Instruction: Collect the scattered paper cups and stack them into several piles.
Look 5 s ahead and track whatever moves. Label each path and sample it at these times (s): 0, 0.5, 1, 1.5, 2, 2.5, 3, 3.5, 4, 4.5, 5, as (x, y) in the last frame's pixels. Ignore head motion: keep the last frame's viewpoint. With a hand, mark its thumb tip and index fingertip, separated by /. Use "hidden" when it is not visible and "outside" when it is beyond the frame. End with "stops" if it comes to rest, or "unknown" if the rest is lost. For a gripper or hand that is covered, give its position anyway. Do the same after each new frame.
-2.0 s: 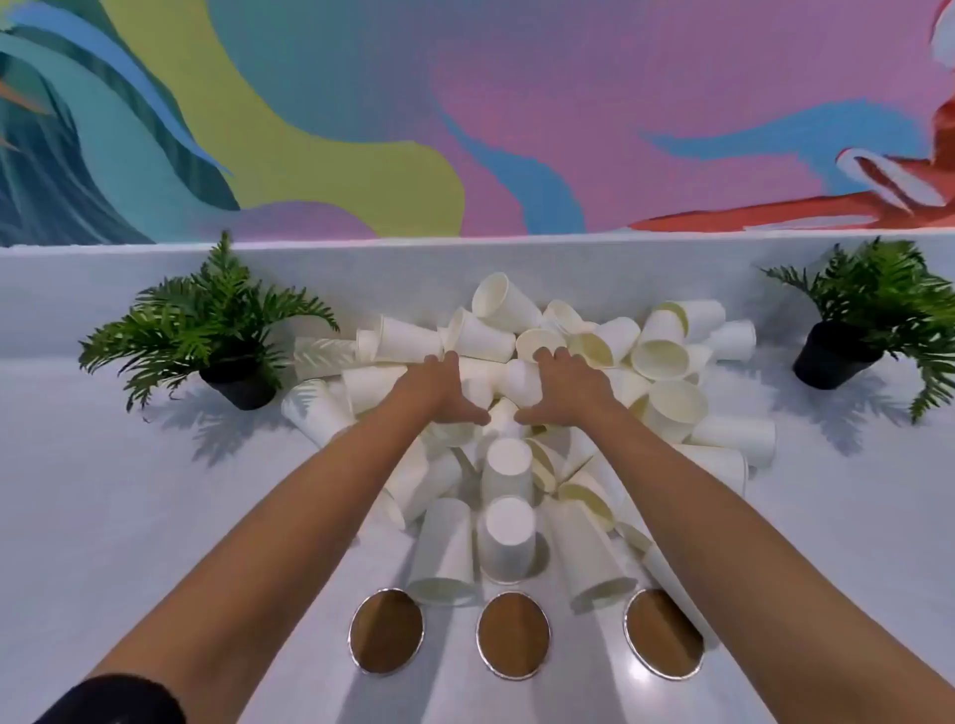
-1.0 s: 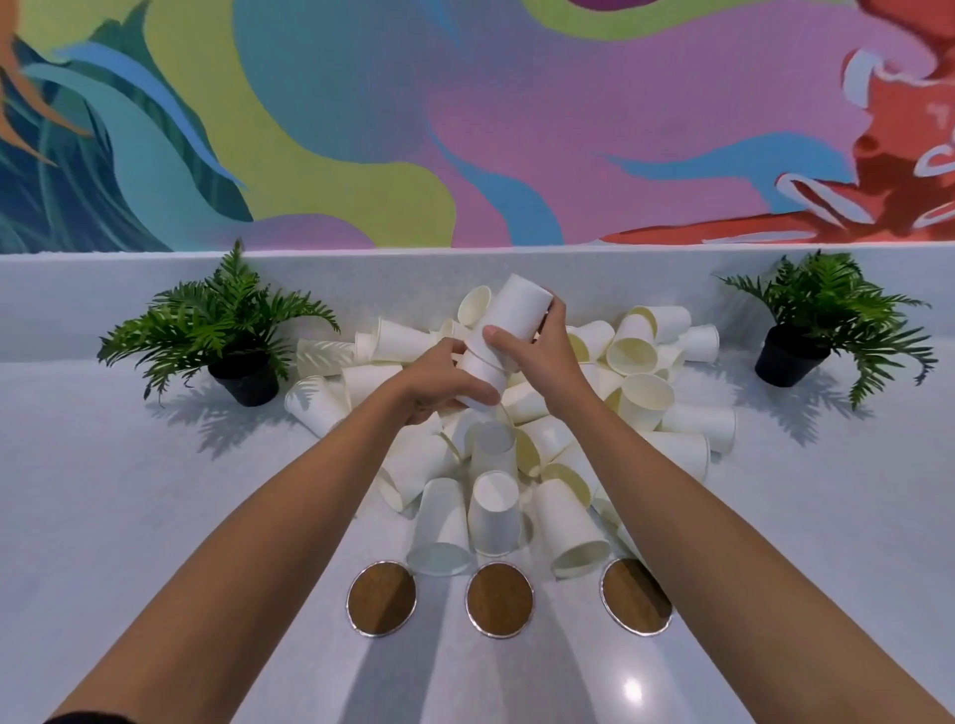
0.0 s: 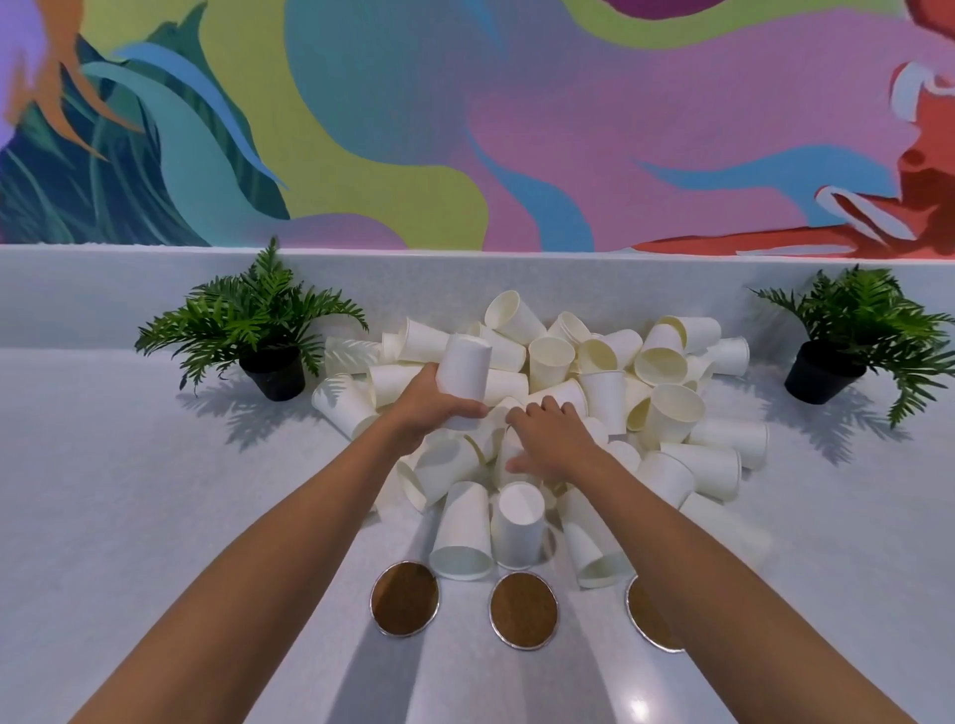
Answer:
white paper cup stack: (463, 376) (470, 381) (486, 375) (451, 378) (441, 397) (446, 424) (405, 530) (406, 568) (399, 574) stops
white paper cup: (515, 454) (507, 324) (486, 360) hidden hidden hidden hidden hidden hidden hidden hidden
white paper cup: (518, 522) (518, 522) (518, 522) (516, 528) (517, 443) (456, 404) hidden hidden hidden hidden hidden
white paper cup: (464, 531) (464, 531) (464, 531) (464, 531) (464, 531) (464, 531) (464, 531) (464, 531) (464, 531) (464, 531) (471, 500)
white paper cup stack: hidden hidden hidden hidden hidden hidden (298, 533) (298, 533) (298, 533) (298, 533) (324, 505)
left hand: (490, 412)/(464, 379) (497, 414)/(474, 380) (513, 414)/(502, 369) (481, 408)/(438, 373) (466, 433)/(424, 397) (470, 477)/(437, 406) (419, 579)/(413, 512) (418, 626)/(411, 534) (415, 630)/(401, 531) (343, 524)/(361, 477) (330, 535)/(339, 462)
right hand: (504, 458)/(510, 415) (515, 281)/(533, 269) (481, 353)/(496, 325) (504, 530)/(507, 445) (519, 438)/(538, 392) (451, 394)/(475, 336) (386, 546)/(429, 478) (384, 595)/(412, 525) (384, 607)/(411, 527) (467, 494)/(489, 475) (446, 522)/(502, 464)

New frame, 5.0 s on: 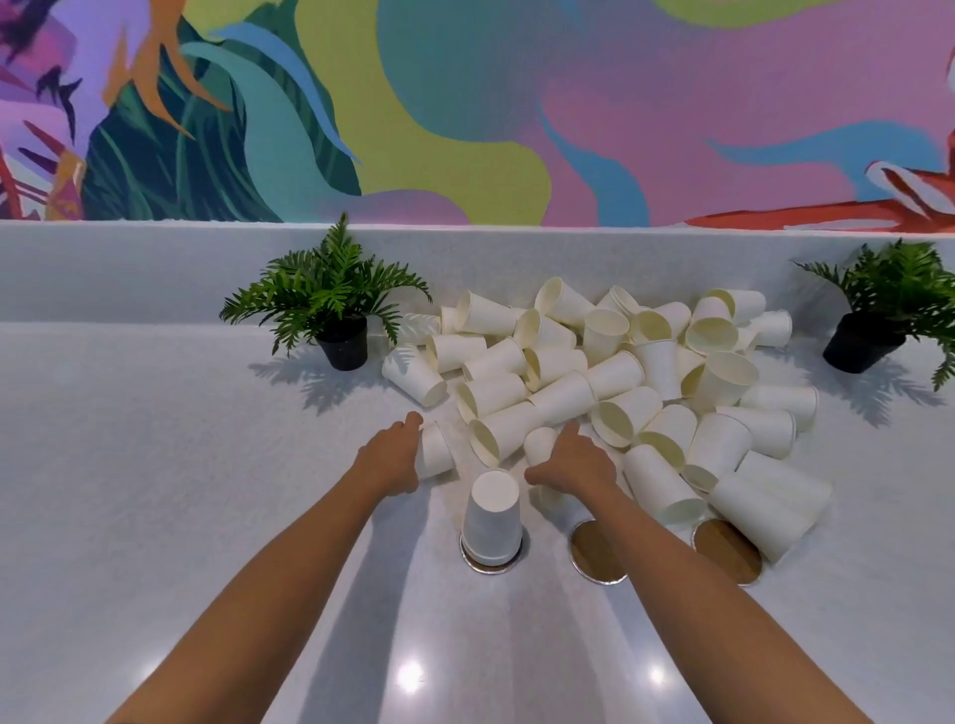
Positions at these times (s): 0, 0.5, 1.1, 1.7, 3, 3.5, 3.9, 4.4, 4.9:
white paper cup: (546, 455) (514, 387) hidden hidden hidden hidden hidden hidden hidden
white paper cup stack: (427, 454) (477, 393) (475, 371) (452, 369) (447, 360) (444, 360) (484, 367) (543, 368) (605, 463)
white paper cup: (491, 396) (491, 396) (491, 396) (491, 396) (482, 401) (499, 364) (521, 289) (559, 353) hidden
left hand: (416, 487)/(418, 423) (463, 426)/(470, 372) (477, 417)/(472, 360) (454, 413)/(440, 357) (456, 407)/(437, 359) (451, 409)/(432, 359) (491, 414)/(470, 362) (526, 422)/(525, 357) (593, 478)/(617, 418)
right hand: (524, 475)/(569, 425) (509, 419)/(504, 353) (471, 384)/(457, 314) (521, 465)/(475, 433) (493, 414)/(466, 370) (497, 388)/(510, 342) (492, 305)/(545, 245) (538, 375)/(568, 322) (592, 509)/(605, 443)

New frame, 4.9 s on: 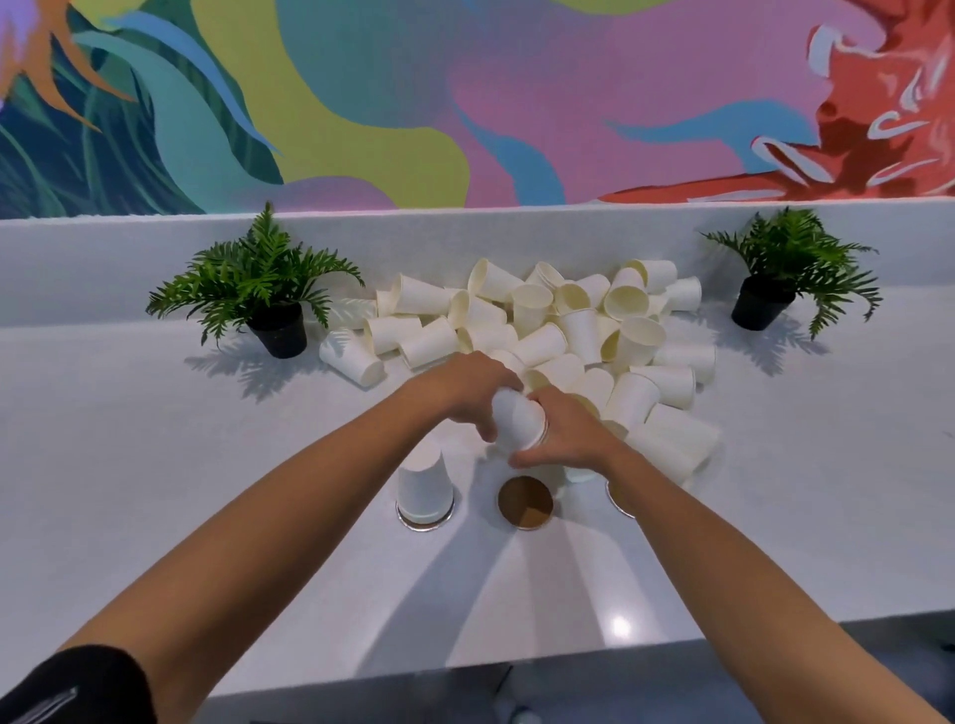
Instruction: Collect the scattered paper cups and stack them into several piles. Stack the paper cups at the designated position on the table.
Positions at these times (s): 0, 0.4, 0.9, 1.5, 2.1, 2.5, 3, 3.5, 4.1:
white paper cup stack: (516, 419) (527, 470) (526, 481) stops
white paper cup stack: (495, 377) (495, 377) (495, 377) (495, 377) (496, 379) (495, 384) (496, 374) (503, 353) (480, 350)
white paper cup: (585, 443) (585, 443) (585, 443) (585, 443) (563, 440) (546, 346) (547, 332) (527, 331) hidden
left hand: (503, 432)/(527, 379) (527, 472)/(554, 420) (530, 478)/(552, 429) (506, 470)/(535, 397) (491, 390)/(481, 358) (506, 386)/(479, 354) (497, 387)/(486, 360) (519, 368)/(510, 340) (485, 378)/(474, 340)
right hand: (508, 461)/(521, 403) (512, 506)/(527, 456) (516, 517)/(530, 464) (580, 438)/(570, 422) (554, 462)/(564, 415) (542, 365)/(558, 325) (556, 345)/(552, 309) (513, 329)/(491, 286) (537, 394)/(552, 345)

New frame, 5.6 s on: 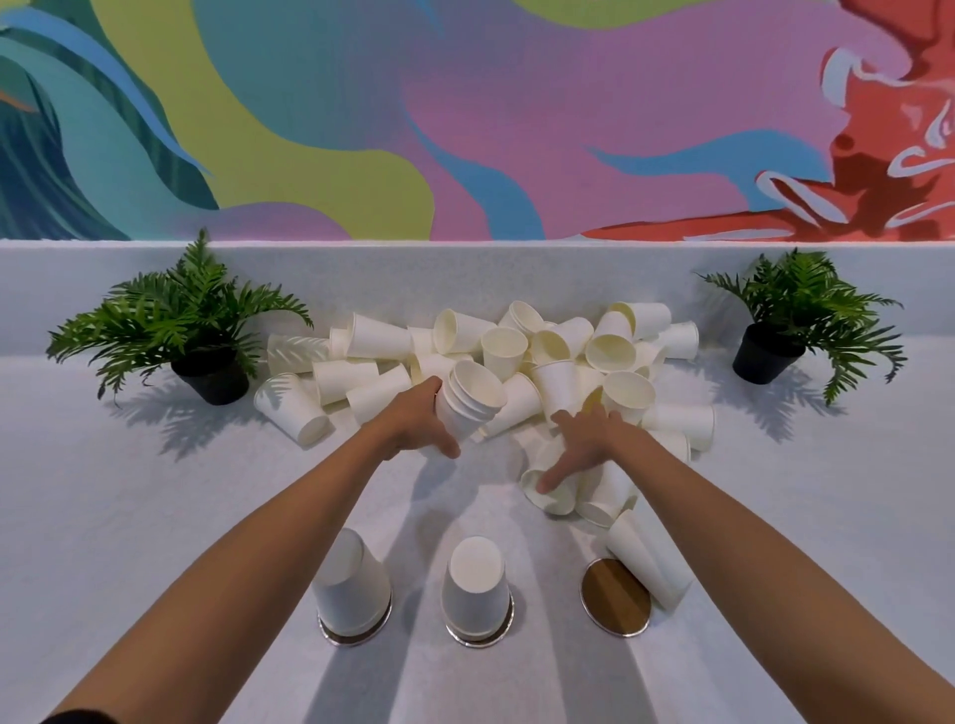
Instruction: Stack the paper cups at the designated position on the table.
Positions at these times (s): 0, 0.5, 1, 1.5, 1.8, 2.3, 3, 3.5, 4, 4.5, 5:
white paper cup stack: (467, 400) (450, 394) (496, 397) (554, 490) (595, 549) (627, 573) stops
white paper cup: (554, 476) (536, 332) (522, 389) hidden hidden hidden hidden hidden hidden hidden hidden
white paper cup stack: (609, 491) (609, 491) (609, 491) (609, 491) (609, 491) (609, 491) (609, 491) (609, 491) (613, 473) (588, 446) (609, 432)
white paper cup: (646, 558) (646, 558) (646, 558) (646, 558) (646, 558) (646, 558) (670, 555) (685, 553) (686, 450) (650, 438) (626, 423)
left hand: (462, 456)/(459, 398) (448, 451)/(438, 389) (472, 449)/(478, 384) (518, 463)/(540, 436) (570, 510)/(598, 476) (634, 580)/(667, 519) (597, 540)/(644, 489) (582, 487)/(583, 441) (626, 495)/(598, 433) (570, 479)/(568, 422) (593, 473)/(587, 414)
right hand: (536, 483)/(558, 418) (542, 338)/(537, 332) (538, 379)/(524, 381) (585, 533)/(558, 485) (592, 614)/(590, 539) (615, 637)/(622, 549) (694, 575)/(668, 541) (675, 590)/(672, 507) (693, 477)/(690, 424) (661, 457)/(657, 403) (612, 426)/(589, 368)

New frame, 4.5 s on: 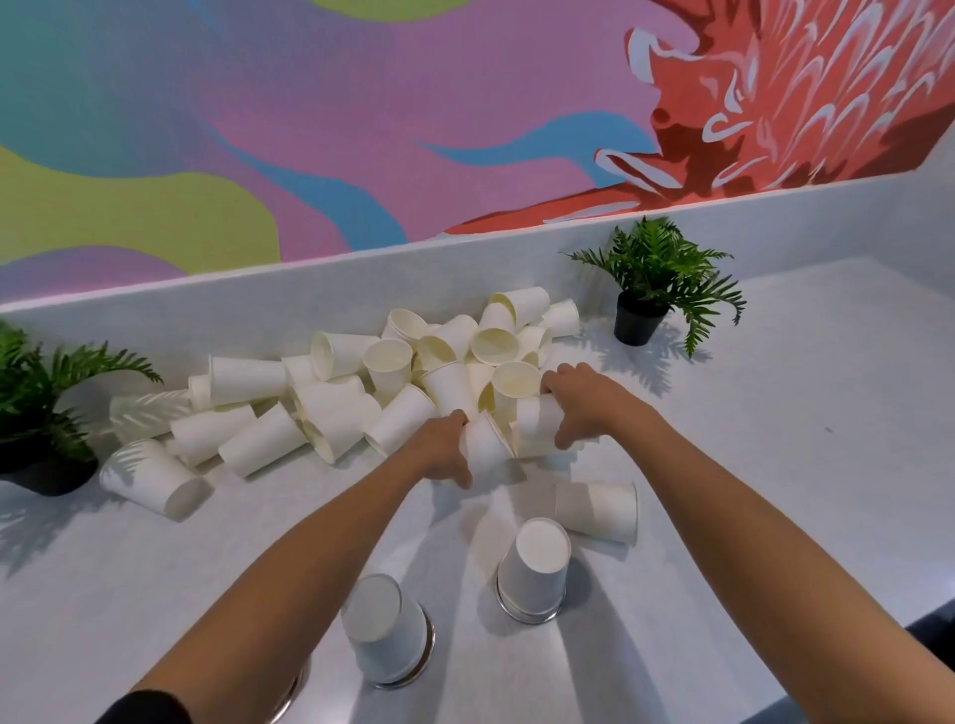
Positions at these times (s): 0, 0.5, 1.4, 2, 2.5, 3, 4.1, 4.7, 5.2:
white paper cup stack: (483, 446) (492, 432) (480, 444) (453, 440) (467, 434) (428, 423) (454, 431) (538, 467) (539, 565)
white paper cup: (540, 424) (507, 420) hidden hidden hidden hidden hidden hidden hidden
white paper cup: (595, 509) (595, 509) (596, 530) (489, 437) hidden hidden hidden hidden hidden
white paper cup: (545, 445) (545, 445) (545, 445) (545, 445) (545, 445) (533, 439) (480, 439) hidden hidden
left hand: (472, 483)/(464, 425) (488, 474)/(475, 415) (474, 492)/(462, 425) (451, 487)/(438, 425) (470, 479)/(458, 414) (424, 474)/(408, 415) (435, 473)/(443, 404) (552, 469)/(539, 403) (539, 557)/(542, 551)
right hand: (552, 441)/(542, 388) (490, 428)/(465, 370) (578, 558)/(575, 491) (498, 457)/(494, 390) (426, 410)/(419, 370) (545, 453)/(547, 406) (495, 462)/(466, 393) (507, 514)/(518, 421) (519, 585)/(531, 516)

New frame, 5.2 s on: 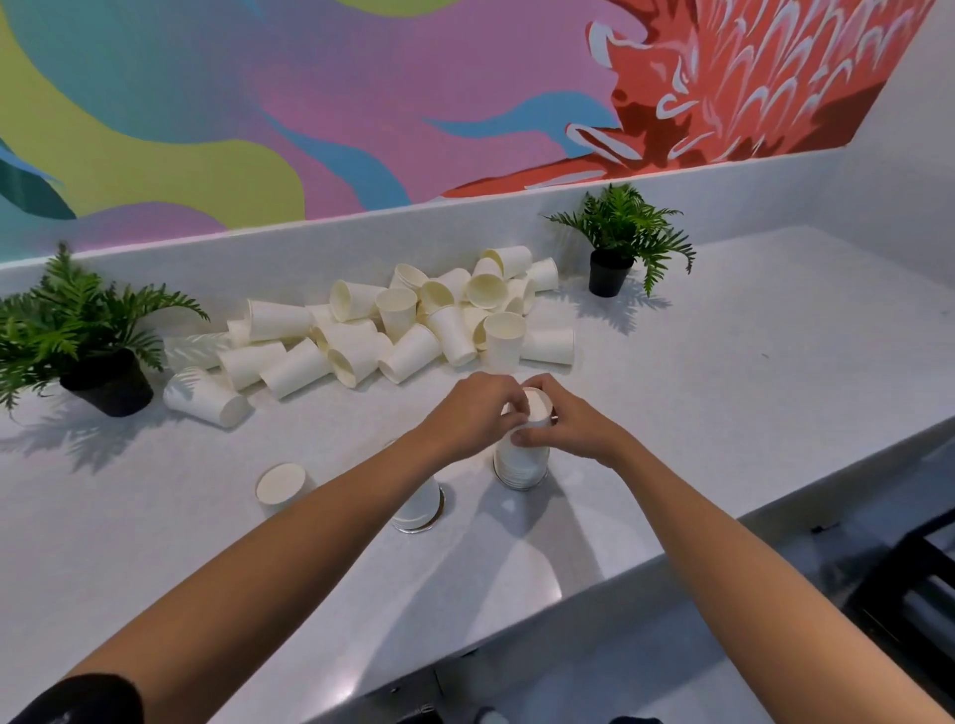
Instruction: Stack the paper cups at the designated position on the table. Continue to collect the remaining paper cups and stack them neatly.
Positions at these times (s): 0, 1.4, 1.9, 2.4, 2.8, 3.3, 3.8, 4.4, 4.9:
white paper cup: (410, 354) (422, 347) (419, 348) (407, 339) (392, 368) (398, 456) (398, 468) hidden hidden
white paper cup: (504, 340) (500, 343) (493, 344) (470, 327) (439, 303) (433, 300) (398, 338) (405, 454) (406, 469)
left hand: (525, 412)/(527, 411) (419, 366)/(408, 333) (424, 374)/(402, 339) (405, 348)/(385, 321) (404, 372)/(404, 325) (419, 468)/(413, 403) (382, 316)/(356, 313) (409, 444)/(397, 425) (376, 395)/(373, 388)
right hand: (511, 438)/(519, 396) (487, 360)/(496, 311) (485, 361)/(482, 313) (461, 335)/(481, 292) (425, 302)/(465, 265) (420, 293)/(464, 279) (381, 367)/(403, 333) (390, 481)/(391, 431) (439, 433)/(405, 396)

